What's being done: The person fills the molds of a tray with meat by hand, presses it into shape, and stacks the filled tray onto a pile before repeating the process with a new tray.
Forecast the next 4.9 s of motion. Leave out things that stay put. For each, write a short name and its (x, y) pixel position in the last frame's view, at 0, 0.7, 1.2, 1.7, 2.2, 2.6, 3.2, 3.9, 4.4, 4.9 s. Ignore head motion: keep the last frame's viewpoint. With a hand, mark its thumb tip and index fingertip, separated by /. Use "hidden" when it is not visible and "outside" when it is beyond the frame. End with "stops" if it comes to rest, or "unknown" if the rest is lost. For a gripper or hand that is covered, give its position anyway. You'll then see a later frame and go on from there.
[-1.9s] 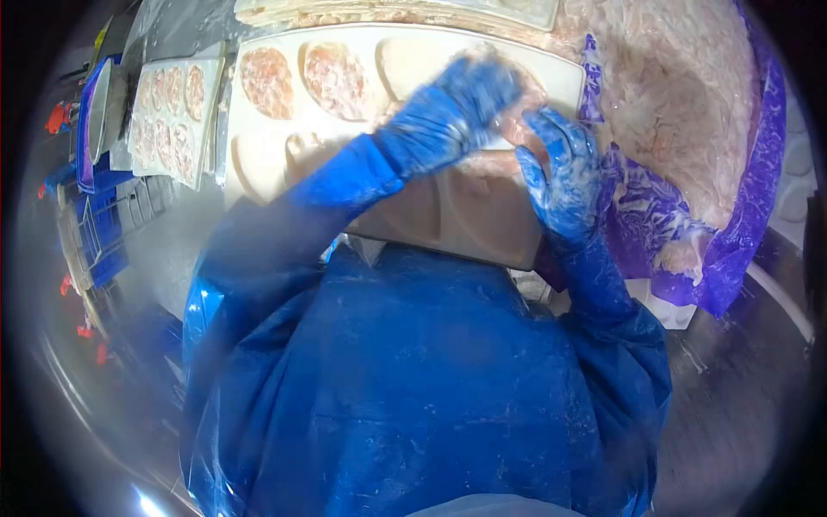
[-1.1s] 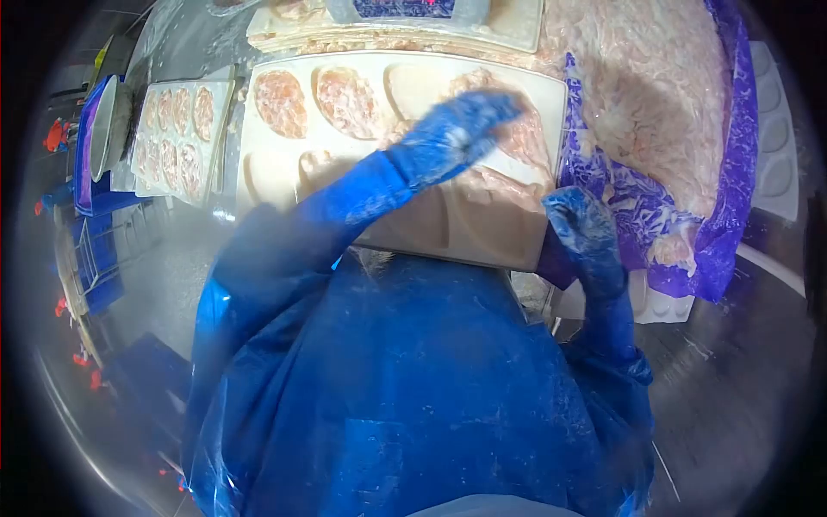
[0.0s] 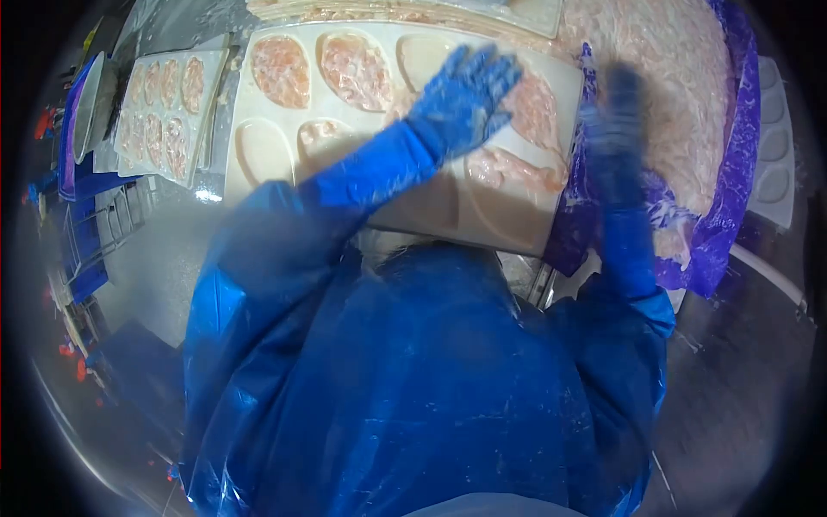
piece of raw meat: (404, 127) (401, 130) (422, 121) (453, 78) (443, 78) (423, 62) (430, 69) (437, 77) stops
piece of raw meat: hidden (412, 169) (412, 169) (412, 169) (412, 169) (412, 169) (412, 169) (418, 173) (364, 171) (354, 179)
left hand: (508, 115)/(522, 70) (385, 138)/(381, 109) (383, 141)/(394, 105) (424, 90)/(439, 80) (419, 65)/(425, 23) (380, 93)/(383, 66) (380, 62)/(366, 19) (405, 178)/(401, 147) (345, 167)/(334, 142) (305, 164)/(315, 154)
right hand: (608, 102)/(632, 79) (403, 133)/(408, 119) (438, 108)/(436, 102) (464, 93)/(460, 64) (455, 121)/(453, 79) (426, 131)/(424, 79) (399, 80)/(402, 29) (429, 170)/(432, 150) (450, 151)/(450, 115) (384, 173)/(377, 150)

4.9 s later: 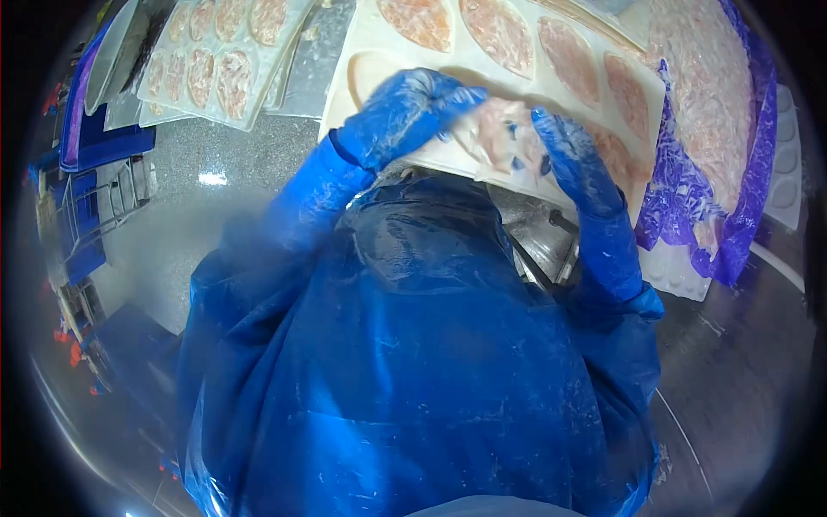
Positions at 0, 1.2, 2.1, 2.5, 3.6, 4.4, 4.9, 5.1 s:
piece of raw meat: (501, 133) (501, 133) (480, 113) (486, 119) (479, 108) stops
piece of raw meat: (618, 155) (618, 155) (618, 155) (618, 155) (620, 178) (559, 144) (579, 153) (574, 144)
left hand: (473, 103)/(469, 98) (503, 160)/(520, 108) (461, 179)/(480, 125) (485, 163)/(494, 94) (631, 173)/(633, 159) (541, 171)/(570, 128) (565, 149)/(582, 119) (534, 133)/(550, 97)
right hand: (534, 134)/(532, 110) (590, 129)/(591, 126) (500, 189)/(503, 145) (498, 171)/(508, 124) (636, 188)/(622, 158) (574, 198)/(574, 168) (622, 165)/(622, 154) (617, 158)/(618, 145)

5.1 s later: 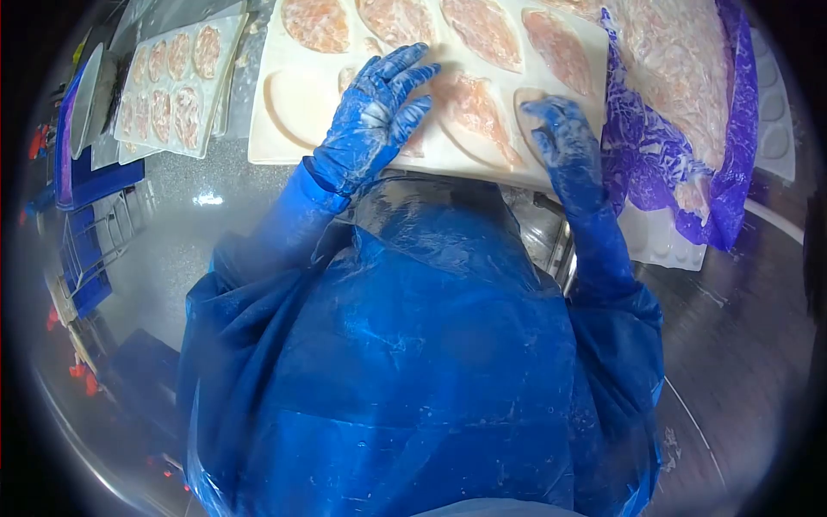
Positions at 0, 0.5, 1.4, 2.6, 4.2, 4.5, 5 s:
piece of raw meat: hidden hidden hidden (656, 79) (559, 118) (550, 117) (560, 133)
left hand: (426, 108)/(438, 68) (432, 121)/(444, 84) (456, 168)/(477, 113) (514, 140)/(526, 88) (522, 128)/(553, 106) (564, 181)/(576, 151) (539, 182)/(563, 142)
right hand: (546, 118)/(544, 103) (477, 148)/(482, 110) (506, 192)/(515, 147) (665, 82)/(661, 69) (614, 104)/(619, 92) (575, 108)/(570, 88) (542, 205)/(539, 173)

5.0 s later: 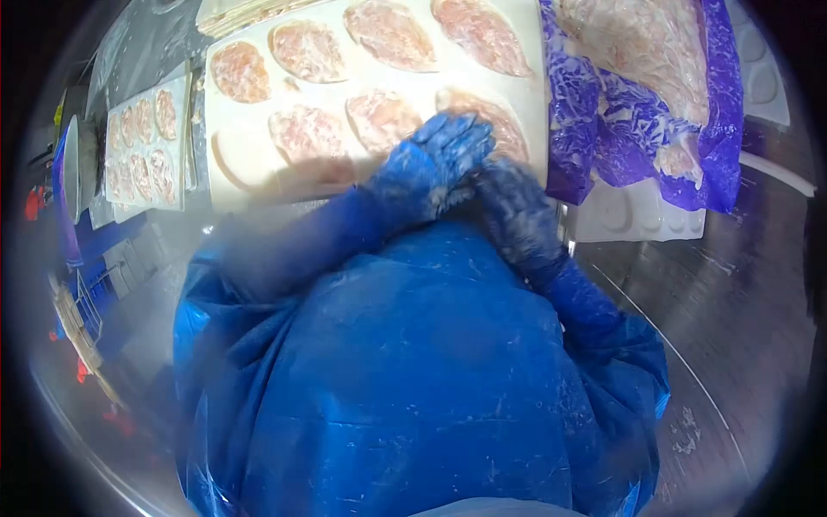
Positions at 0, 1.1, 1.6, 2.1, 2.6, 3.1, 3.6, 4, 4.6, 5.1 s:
white plastic mold tray: (351, 85) (351, 85) (351, 85) (351, 85) (351, 85) (388, 86) (370, 88) (360, 92) (331, 4) outside
piece of raw meat: (491, 125) (475, 131) (475, 131) (475, 131) (475, 131) (475, 131) (475, 131) hidden hidden hidden
piece of raw meat: hidden (464, 86) (223, 158) (243, 149) (254, 168) (234, 156) (234, 156) hidden hidden hidden
left hand: (472, 184)/(492, 136) (390, 123)/(377, 62) (207, 183)/(198, 161) (240, 145)/(229, 124) (266, 155)/(245, 114) (315, 167)/(277, 121) (331, 80)/(281, 48) (226, 130)/(203, 106) (173, 135)/(175, 113) (191, 7)/outside
right hand: (490, 205)/(478, 173) (507, 74)/(490, 53) (230, 109)/(237, 92) (258, 186)/(258, 172) (284, 218)/(276, 202) (524, 2)/outside outside outside outside outside

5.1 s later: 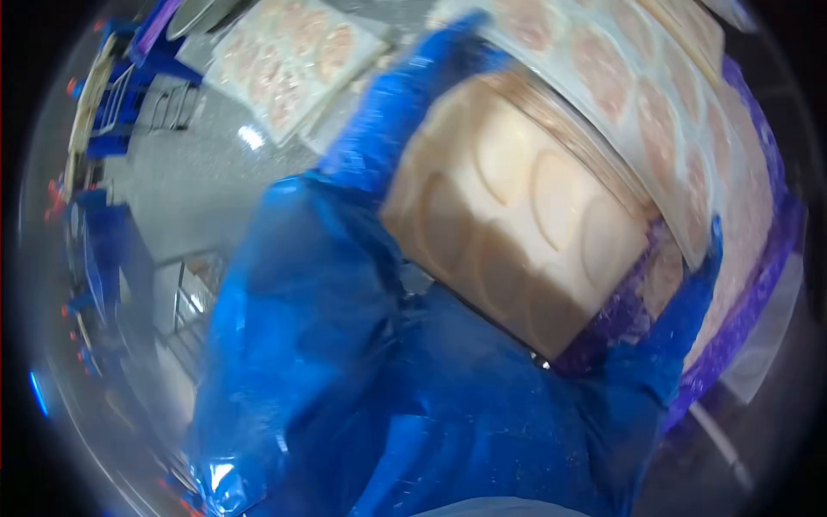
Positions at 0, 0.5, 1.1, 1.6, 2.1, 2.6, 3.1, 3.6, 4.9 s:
white plastic mold tray: (620, 71) (324, 38) (283, 51) stops
piece of raw meat: hidden hidden hidden hidden (680, 284) (456, 189) (454, 178) (417, 149) (441, 117)
left hand: (463, 14)/(484, 21) (227, 81)/(237, 72) (261, 87)/(263, 72) (659, 278)/(673, 271) (673, 276)/(688, 269) (425, 188)/(441, 160) (451, 190)/(448, 170) (413, 148)/(411, 121) (440, 97)/(446, 56)
right hand: (718, 226)/(708, 209) (445, 106)/(440, 94) (394, 93)/(388, 84) (649, 283)/(675, 272) (678, 276)/(683, 268) (652, 261)/(666, 250) (630, 292)/(639, 269) (433, 144)/(443, 135) (439, 194)/(447, 151)

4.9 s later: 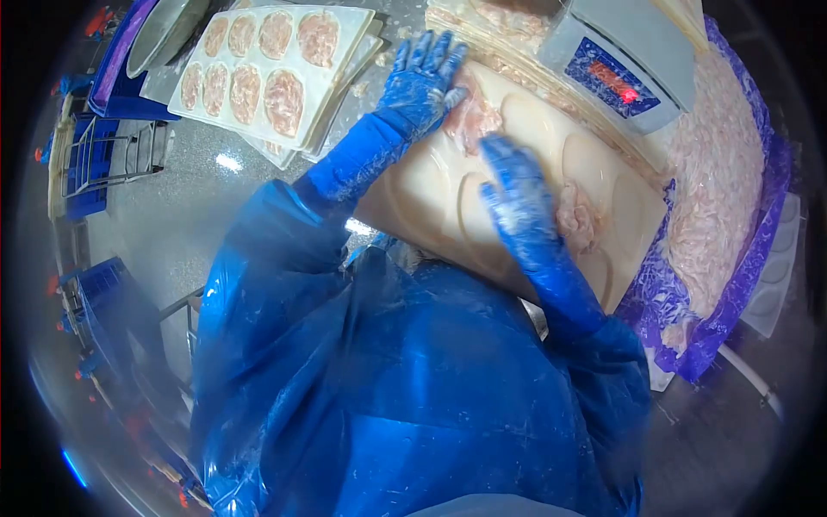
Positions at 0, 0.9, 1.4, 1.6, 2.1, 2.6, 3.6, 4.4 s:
piece of raw meat: (470, 114) (458, 99) stops
piece of raw meat: hidden (549, 224) (558, 232) (534, 229) (542, 210) (547, 158) (530, 152) (538, 151)
piece of raw meat: hidden hidden (601, 222) (601, 222) hidden hidden (597, 211) (611, 242)
left hand: (459, 92)/(461, 48) (488, 152)/(483, 102) (551, 213)/(561, 203) (529, 209)/(535, 196) (546, 208)/(552, 198) (539, 178)/(556, 155) (539, 110)/(539, 67) (598, 230)/(606, 220)
right hand: (481, 195)/(484, 149) (573, 234)/(582, 222) (583, 243)/(589, 234) (610, 252)/(618, 244) (540, 224)/(549, 196) (560, 148)/(570, 127) (588, 239)/(586, 223) (619, 251)/(624, 240)

